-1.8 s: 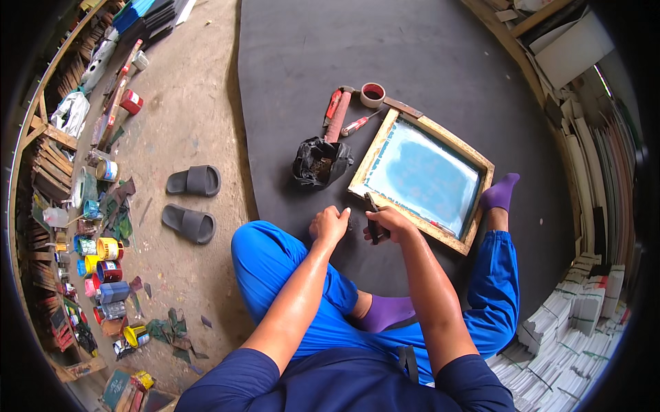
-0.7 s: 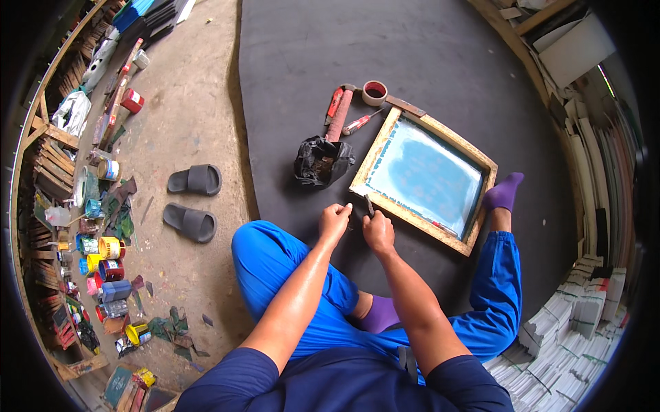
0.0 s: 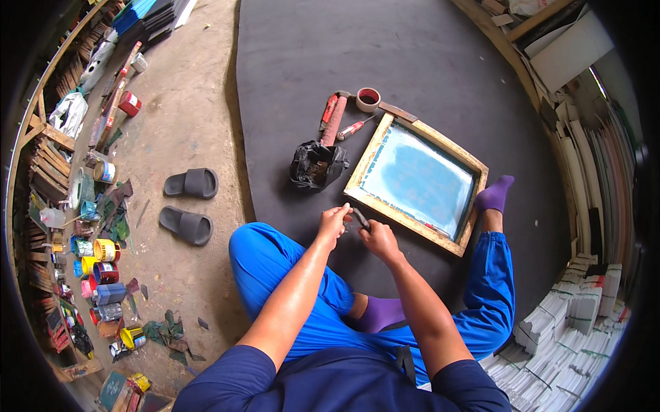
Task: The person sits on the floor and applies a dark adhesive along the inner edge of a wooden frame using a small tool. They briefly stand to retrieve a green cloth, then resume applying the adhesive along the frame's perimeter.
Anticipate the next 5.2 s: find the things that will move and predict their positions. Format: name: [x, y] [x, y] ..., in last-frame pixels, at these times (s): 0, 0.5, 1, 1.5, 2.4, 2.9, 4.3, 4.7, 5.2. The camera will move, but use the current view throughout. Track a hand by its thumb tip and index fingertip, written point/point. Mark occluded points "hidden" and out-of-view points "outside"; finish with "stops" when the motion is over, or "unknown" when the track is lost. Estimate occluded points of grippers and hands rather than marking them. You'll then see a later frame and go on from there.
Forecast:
black-handled pliers: [362, 220] [363, 225] [371, 217] [366, 208] [360, 233] [402, 253] stops
left hand: [349, 206]/[352, 212] [341, 216]/[334, 221] [346, 214]/[338, 222] [345, 211]/[339, 221] [334, 212]/[330, 218] [314, 236]/[320, 213] [325, 236]/[319, 202] [322, 239]/[327, 209] [323, 240]/[321, 206]
right hand: [361, 229]/[368, 230] [356, 223]/[359, 229] [365, 209]/[367, 217] [363, 215]/[369, 222] [358, 242]/[365, 241] [367, 250]/[385, 229] [332, 234]/[356, 214] [331, 247]/[344, 224] [331, 242]/[338, 220]

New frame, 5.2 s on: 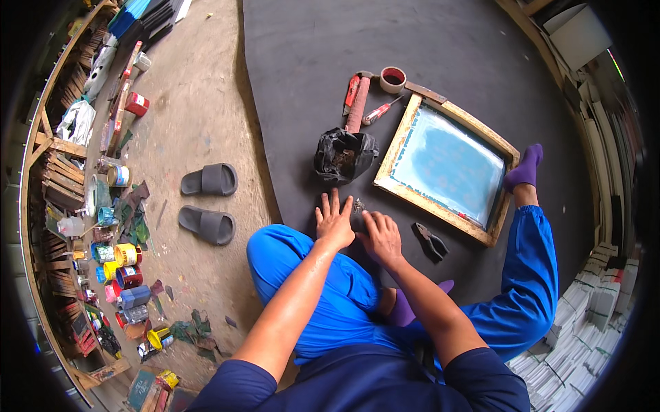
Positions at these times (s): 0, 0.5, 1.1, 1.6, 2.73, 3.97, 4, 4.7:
bunch of small metal nails: [359, 206] [356, 208] [362, 202] [344, 159] hidden hidden hidden hidden
left hand: [352, 231]/[348, 196] [336, 208]/[334, 191] [340, 182]/[333, 167] [342, 188]/[335, 176] stops
right hand: [360, 234]/[367, 210] [355, 209]/[357, 204] [361, 199]/[364, 199] [347, 158]/[349, 156] [361, 229]/[369, 208] [359, 207]/[362, 205] [359, 207]/[363, 205] [352, 155]/[353, 154]

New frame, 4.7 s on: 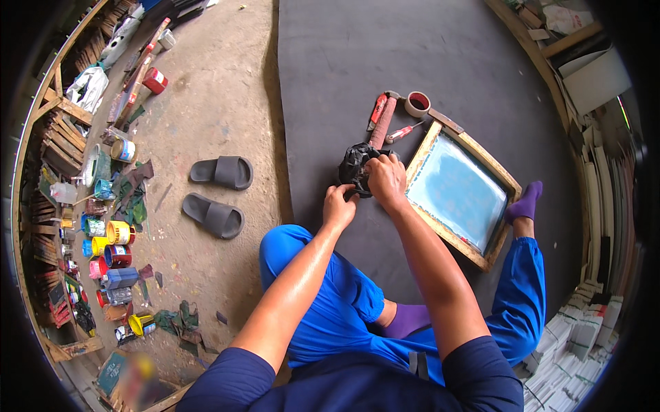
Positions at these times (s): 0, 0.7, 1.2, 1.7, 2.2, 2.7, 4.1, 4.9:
small red-handled screwdriver: [463, 239] [463, 239] [463, 239] [463, 239] [463, 239] hidden [439, 222] [436, 177]
left hand: [357, 195]/[352, 187] [358, 195]/[351, 186] [358, 195]/[351, 187] [357, 195]/[350, 185] [343, 179]/[367, 194] [382, 201]/[373, 191] [388, 212]/[378, 192] [397, 190]/[388, 172]
right hand: [371, 169]/[371, 168] [374, 217]/[376, 212] [371, 218]/[374, 219] [370, 190]/[375, 190] [352, 201]/[359, 175] [448, 228]/[453, 221] [436, 233]/[443, 234] [437, 192]/[440, 188]

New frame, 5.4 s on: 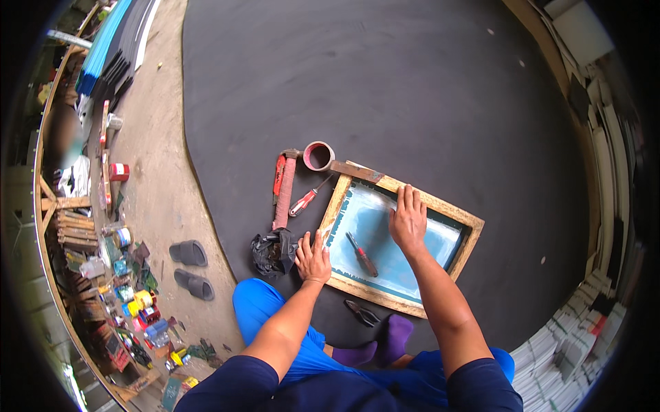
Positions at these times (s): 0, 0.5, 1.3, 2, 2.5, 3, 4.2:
left hand: [327, 249]/[319, 231] [337, 242]/[325, 222] [291, 392]/[306, 391] outside [125, 375]/[139, 378] [79, 293]/[93, 298] [55, 222]/[63, 229]
right hand: [393, 211]/[404, 187] [368, 219]/[375, 192] [314, 407]/[288, 371] outside/[139, 403] [102, 380]/[90, 351] [56, 296]/[55, 270] [37, 222]/[42, 194]

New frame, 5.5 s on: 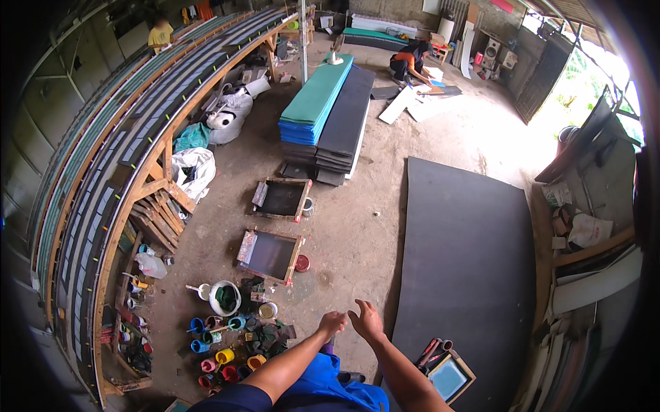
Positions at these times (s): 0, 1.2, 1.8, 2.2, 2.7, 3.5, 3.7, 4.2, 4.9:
green cloth: hidden [226, 299] [226, 299] [226, 299] [239, 311] [229, 302] [230, 303] [225, 288] [256, 263]
left hand: [346, 313]/[346, 318] [277, 313]/[283, 315] [239, 314]/[240, 314] [241, 311]/[246, 311] [230, 315]/[234, 314] [229, 306]/[232, 311] [231, 308]/[234, 309] [211, 291]/[220, 286] [224, 246]/[231, 244]
right hand: [350, 312]/[358, 300] [285, 313]/[280, 302] [241, 308]/[235, 301] [239, 305]/[235, 301] [237, 303]/[236, 302] [228, 296]/[228, 291] [224, 295]/[226, 292] [217, 280]/[215, 280] [265, 275]/[271, 277]

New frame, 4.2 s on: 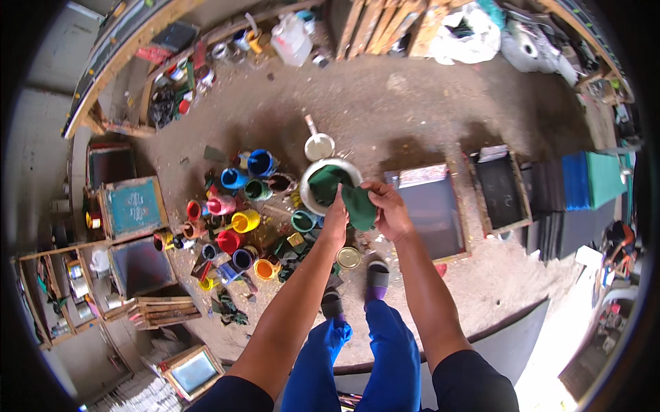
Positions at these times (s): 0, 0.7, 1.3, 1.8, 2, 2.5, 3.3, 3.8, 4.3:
green cloth: [359, 207] [470, 346] outside outside outside outside outside [311, 396] [332, 387]
left hand: [339, 186]/[354, 188] [510, 315]/[509, 316] outside outside outside outside outside [306, 396]/[308, 389] [323, 379]/[323, 374]
right hand: [368, 195]/[365, 186] [457, 391]/[450, 378] outside outside outside outside outside [316, 408]/[319, 405] [317, 408]/outside

